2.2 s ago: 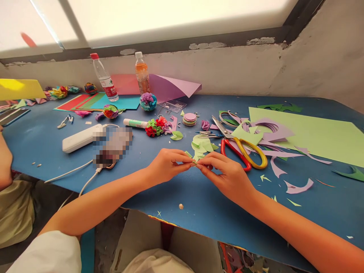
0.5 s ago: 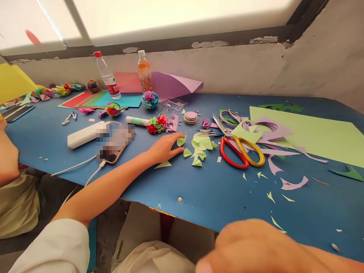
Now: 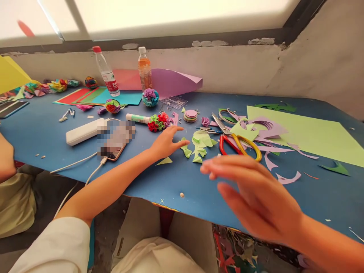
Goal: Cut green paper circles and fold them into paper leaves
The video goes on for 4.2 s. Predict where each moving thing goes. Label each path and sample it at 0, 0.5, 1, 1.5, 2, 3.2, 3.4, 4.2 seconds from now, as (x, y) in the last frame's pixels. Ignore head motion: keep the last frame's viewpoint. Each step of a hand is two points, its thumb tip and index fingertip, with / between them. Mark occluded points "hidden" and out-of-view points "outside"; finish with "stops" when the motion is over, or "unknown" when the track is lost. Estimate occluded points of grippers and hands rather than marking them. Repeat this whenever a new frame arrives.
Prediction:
folded light green paper leaf: (187, 152) (187, 152) (193, 153) (199, 154) stops
light green paper circle folded into a leaf: (180, 130) (180, 130) (187, 159) (187, 145) (188, 145) (193, 157) (194, 159) (195, 160)
left hand: (187, 142)/(184, 134) (183, 141)/(185, 144) (192, 163)/(191, 156) (186, 148)/(189, 143) (187, 145)/(190, 146) (194, 159)/(198, 158) (196, 161)/(198, 161) (199, 163)/(199, 154)
right hand: (220, 165)/(206, 156) (197, 143)/(193, 141) (178, 200)/(169, 200) (201, 152)/(198, 148) (204, 146)/(202, 143) (195, 158)/(196, 159) (194, 160)/(196, 162) (194, 159)/(194, 157)

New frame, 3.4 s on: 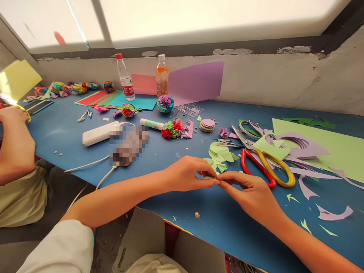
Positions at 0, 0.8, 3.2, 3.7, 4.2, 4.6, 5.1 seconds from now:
light green paper circle folded into a leaf: (217, 179) (220, 182) (188, 189) (187, 188) (189, 187) (186, 186) (191, 180)
left hand: (216, 181)/(217, 180) (220, 184)/(219, 172) (181, 184)/(178, 185) (181, 184)/(182, 184) (183, 183)/(180, 187) (182, 186)/(183, 183) (193, 176)/(192, 175)

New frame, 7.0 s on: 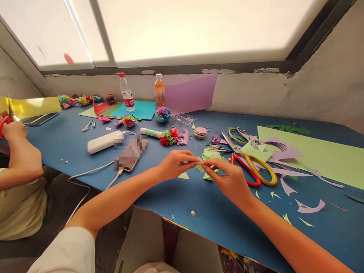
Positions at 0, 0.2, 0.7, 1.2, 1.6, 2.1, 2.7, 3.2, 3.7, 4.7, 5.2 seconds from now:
light green paper circle folded into a leaf: (201, 165) (200, 164) (199, 168) (198, 166) (193, 183) (189, 188) (189, 188) (189, 188) (190, 189) (193, 177) (199, 165)
left hand: (199, 163)/(202, 163) (200, 163)/(201, 163) (200, 172)/(195, 171) (200, 159)/(192, 157) (199, 178)/(191, 170) (188, 187)/(190, 182) (186, 183)/(188, 185) (186, 183)/(187, 186) (186, 184)/(187, 187) (192, 175)/(190, 176) (195, 164)/(196, 166)
right hand: (204, 164)/(201, 165) (204, 164)/(200, 164) (202, 167)/(195, 168) (201, 163)/(200, 163) (192, 173)/(194, 170) (195, 182)/(191, 186) (194, 183)/(190, 186) (194, 183)/(192, 188) (201, 184)/(197, 189) (197, 173)/(195, 177) (198, 166)/(199, 166)

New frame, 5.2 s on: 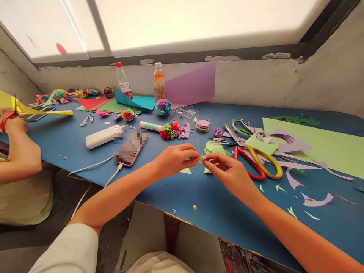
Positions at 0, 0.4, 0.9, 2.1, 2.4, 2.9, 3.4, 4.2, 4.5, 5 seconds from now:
light green paper circle folded into a leaf: (202, 159) (204, 158) (204, 159) (205, 164) (204, 164) (204, 165) (203, 167) (200, 169) (201, 171) (207, 161)
left hand: (198, 159)/(199, 160) (201, 161)/(202, 161) (203, 163)/(205, 160) (203, 165)/(206, 166) (203, 165)/(203, 166) (203, 165)/(205, 167) (201, 167)/(204, 169) (200, 169)/(198, 169) (203, 174)/(195, 172) (211, 173)/(201, 162)
right hand: (202, 160)/(202, 160) (206, 160)/(205, 156) (207, 160)/(204, 160) (207, 163)/(208, 169) (208, 164)/(208, 170) (207, 164)/(207, 170) (206, 165)/(206, 171) (205, 166)/(201, 171) (204, 165)/(201, 174) (209, 164)/(202, 157)

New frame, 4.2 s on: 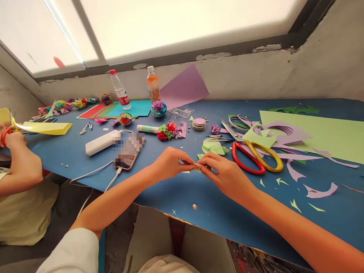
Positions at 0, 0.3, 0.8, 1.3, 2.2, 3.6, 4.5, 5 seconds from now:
light green paper circle folded into a leaf: (196, 167) (198, 169) (202, 159) (197, 158) (191, 181) (193, 175) (199, 157) (199, 158)
left hand: (197, 167)/(195, 167) (199, 172)/(192, 171) (205, 170)/(197, 160) (200, 157)/(197, 150) (189, 177)/(189, 179) (193, 172)/(192, 173) (197, 158)/(200, 156) (197, 160)/(203, 158)
right hand: (200, 163)/(198, 169) (200, 163)/(198, 172) (203, 161)/(197, 155) (201, 163)/(200, 159) (195, 177)/(192, 180) (197, 170)/(196, 172) (201, 155)/(200, 158) (203, 156)/(201, 158)

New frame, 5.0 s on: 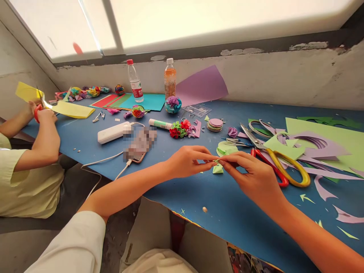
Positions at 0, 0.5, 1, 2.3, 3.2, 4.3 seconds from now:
light green paper circle folded into a leaf: (218, 162) (215, 166) (214, 171) (218, 165) (221, 166) (211, 151)
left hand: (215, 164)/(221, 162) (215, 167)/(213, 166) (218, 173)/(208, 170) (220, 188)/(213, 182) (217, 163)/(213, 162) (205, 176)/(207, 177)
right hand: (223, 160)/(219, 161) (222, 164)/(216, 166) (217, 165)/(214, 172) (239, 149)/(234, 134) (219, 159)/(217, 163) (210, 174)/(207, 177)

